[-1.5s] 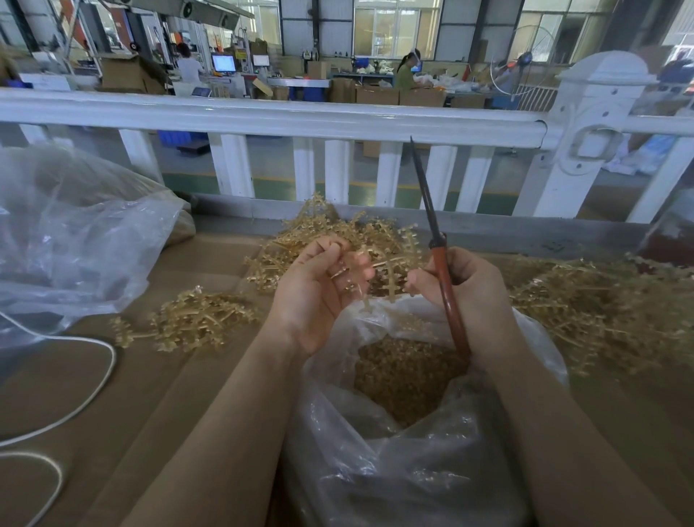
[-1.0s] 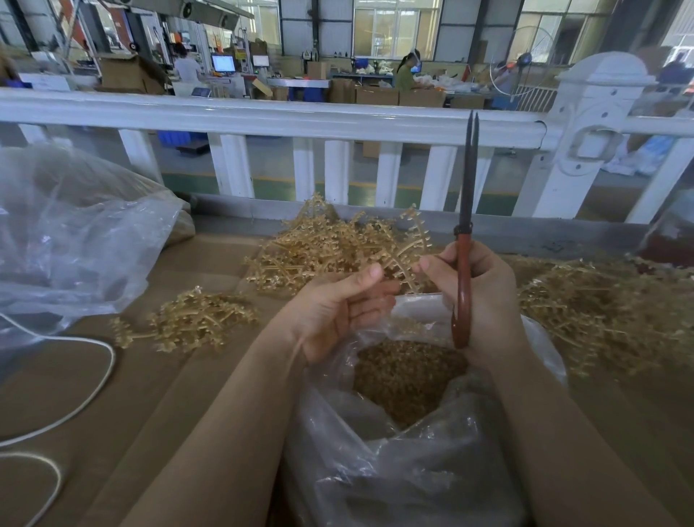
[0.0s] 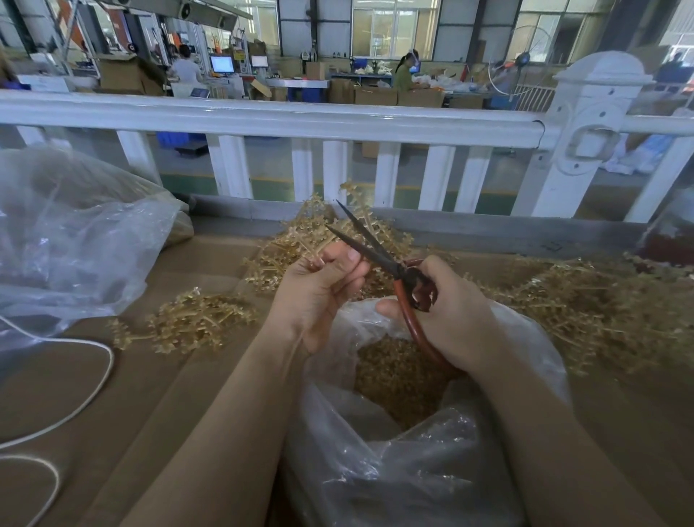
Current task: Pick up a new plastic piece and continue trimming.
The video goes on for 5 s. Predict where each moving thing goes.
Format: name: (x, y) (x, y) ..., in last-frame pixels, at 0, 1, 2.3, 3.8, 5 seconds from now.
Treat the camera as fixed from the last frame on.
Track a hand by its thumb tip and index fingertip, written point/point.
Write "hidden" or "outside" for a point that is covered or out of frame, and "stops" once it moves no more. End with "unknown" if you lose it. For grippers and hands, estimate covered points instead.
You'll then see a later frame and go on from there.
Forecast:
golden plastic sprig: (349, 234) (347, 230) (347, 240) (344, 239) (339, 250)
right hand: (372, 304)/(398, 277) (381, 306)/(424, 295) (384, 301)/(423, 284) (381, 301)/(425, 295) (383, 300)/(423, 294)

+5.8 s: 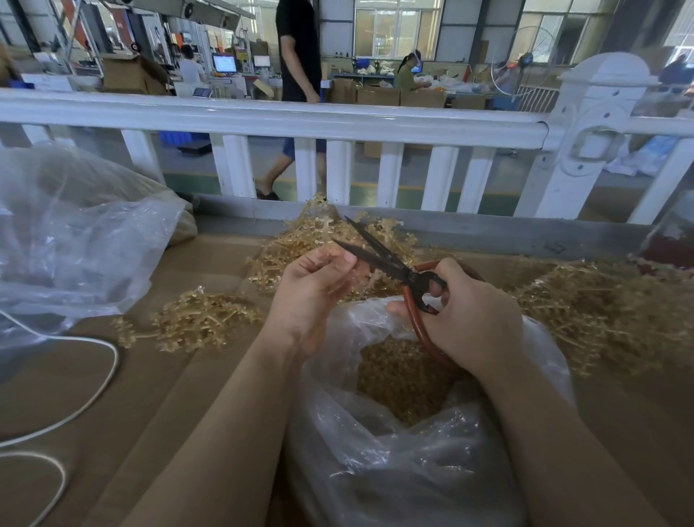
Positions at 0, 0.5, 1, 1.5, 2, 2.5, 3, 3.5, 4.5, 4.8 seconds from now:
red-handled scissors: (410, 277) (409, 278) (408, 277) (410, 277) (408, 281) (408, 281) (407, 280) (422, 255) (453, 237) (471, 230)
golden plastic sprig: (349, 250) (352, 255) (354, 257) (354, 256) (359, 267) (357, 268) (356, 263) (371, 244) (397, 289) (388, 257)
left hand: (356, 261)/(357, 260) (366, 263)/(364, 265) (370, 265)/(372, 262) (368, 266)/(365, 261) (363, 272)/(363, 268) (363, 271)/(357, 269) (358, 266)/(354, 266) (362, 251)/(361, 249) (408, 333)/(395, 337) (380, 280)/(392, 281)
right hand: (394, 303)/(426, 288) (391, 298)/(430, 291) (395, 294)/(432, 293) (389, 299)/(432, 297) (389, 301)/(435, 295) (387, 307)/(421, 293) (390, 305)/(418, 294) (391, 281)/(410, 285) (411, 271)/(430, 270) (430, 256)/(443, 260)

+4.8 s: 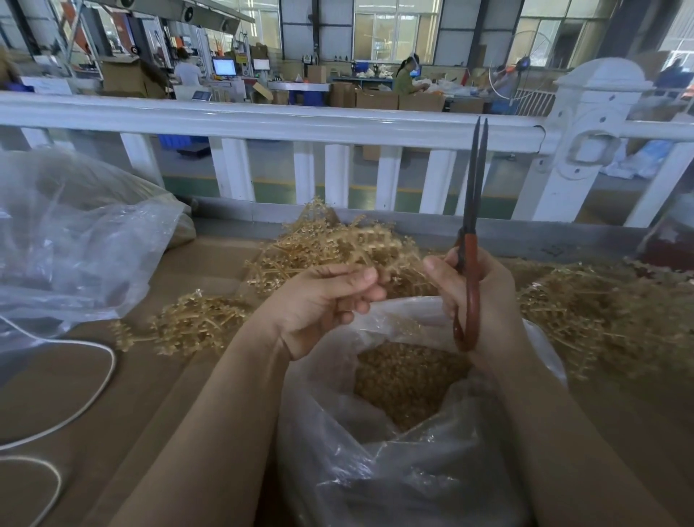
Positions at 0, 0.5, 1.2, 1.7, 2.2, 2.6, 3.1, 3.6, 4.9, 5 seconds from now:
red-handled scissors: (467, 234) (449, 237) (463, 231) (448, 234) (430, 243) (400, 275) (399, 276) (400, 276) (401, 279) (407, 274)
golden plastic sprig: (385, 261) (391, 275) (397, 284) (371, 257) (347, 243) (325, 231) (325, 232) (326, 234) (333, 242) (334, 245)
left hand: (377, 283)/(389, 285) (414, 300)/(408, 295) (409, 308)/(399, 290) (388, 274)/(390, 276) (375, 262)/(377, 258) (355, 254)/(356, 247) (358, 255)/(363, 252) (363, 262)/(365, 259) stops
right hand: (427, 260)/(440, 263) (404, 272)/(429, 272) (413, 272)/(432, 266) (405, 277)/(423, 271) (389, 272)/(412, 271) (373, 309)/(401, 284) (375, 310)/(413, 296) (375, 313)/(412, 294) (375, 312)/(407, 298) (379, 300)/(403, 294)

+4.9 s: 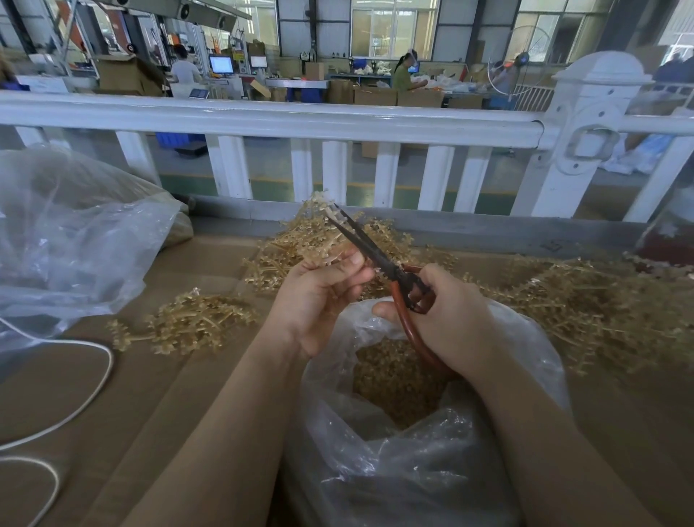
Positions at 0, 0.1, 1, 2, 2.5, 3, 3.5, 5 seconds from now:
red-handled scissors: (398, 276) (404, 271) (422, 247) (396, 279) stops
golden plastic sprig: (330, 239) (330, 242) (373, 261) (348, 254) (346, 250) (350, 252) (351, 252) (366, 265)
left hand: (361, 260)/(363, 254) (359, 259)/(363, 251) (380, 272)/(378, 266) (351, 259)/(363, 262) (360, 260)/(367, 265) (368, 272)/(372, 270) (349, 256)/(360, 255) (372, 264)/(380, 269)
right hand: (372, 310)/(404, 295) (376, 297)/(400, 292) (403, 279)/(399, 290) (372, 311)/(400, 283) (375, 309)/(407, 288) (377, 308)/(409, 285) (379, 312)/(406, 286) (375, 306)/(400, 283)

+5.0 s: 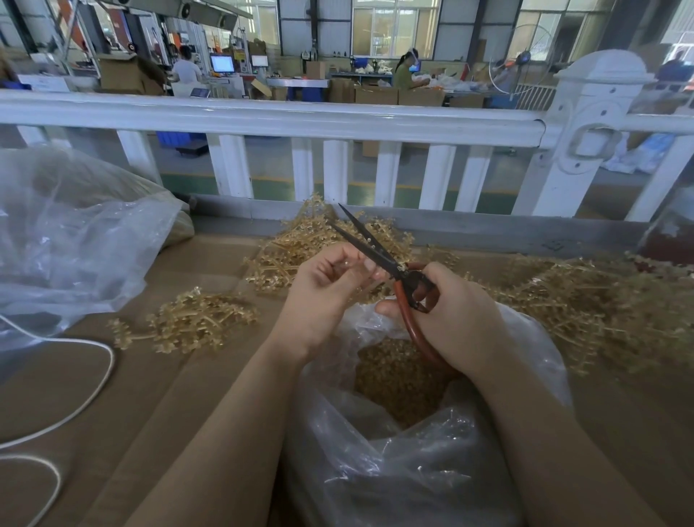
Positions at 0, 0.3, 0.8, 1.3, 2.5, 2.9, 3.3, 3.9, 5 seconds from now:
red-handled scissors: (400, 275) (400, 275) (401, 275) (412, 255) (429, 241) (424, 245) (410, 254) (401, 279) (400, 281)
golden plastic sprig: (367, 264) (366, 264) (368, 264) (372, 266) (379, 267) (377, 266) (373, 261) (339, 249) (332, 245)
left hand: (373, 263)/(381, 268) (372, 265)/(378, 268) (370, 267)/(374, 271) (380, 262)/(381, 269) (377, 275)/(382, 276) (376, 277)/(381, 276) (380, 279)/(382, 259) (365, 267)/(353, 242) (350, 258)/(340, 240)
right hand: (376, 304)/(401, 282) (375, 307)/(398, 282) (374, 306)/(396, 279) (389, 286)/(395, 289) (402, 274)/(403, 273) (400, 275)/(405, 276) (394, 283)/(399, 282) (375, 306)/(404, 281) (381, 305)/(405, 283)

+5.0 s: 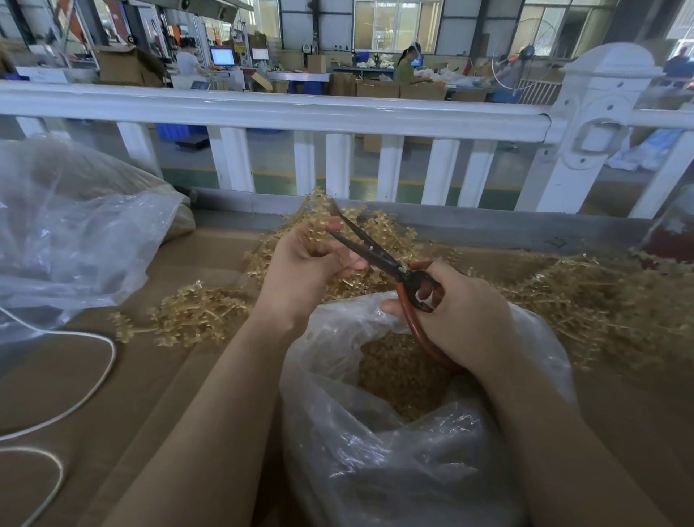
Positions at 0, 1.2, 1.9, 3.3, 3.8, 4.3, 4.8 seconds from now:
golden plastic sprig: (336, 239) (333, 239) (353, 257) (351, 260) (352, 260) (350, 260) (356, 263)
left hand: (354, 253)/(344, 234) (357, 248)/(366, 245) (368, 266)/(362, 250) (366, 258)/(362, 251) (370, 262)/(365, 257) (370, 259)/(370, 250) (371, 259)/(368, 255)

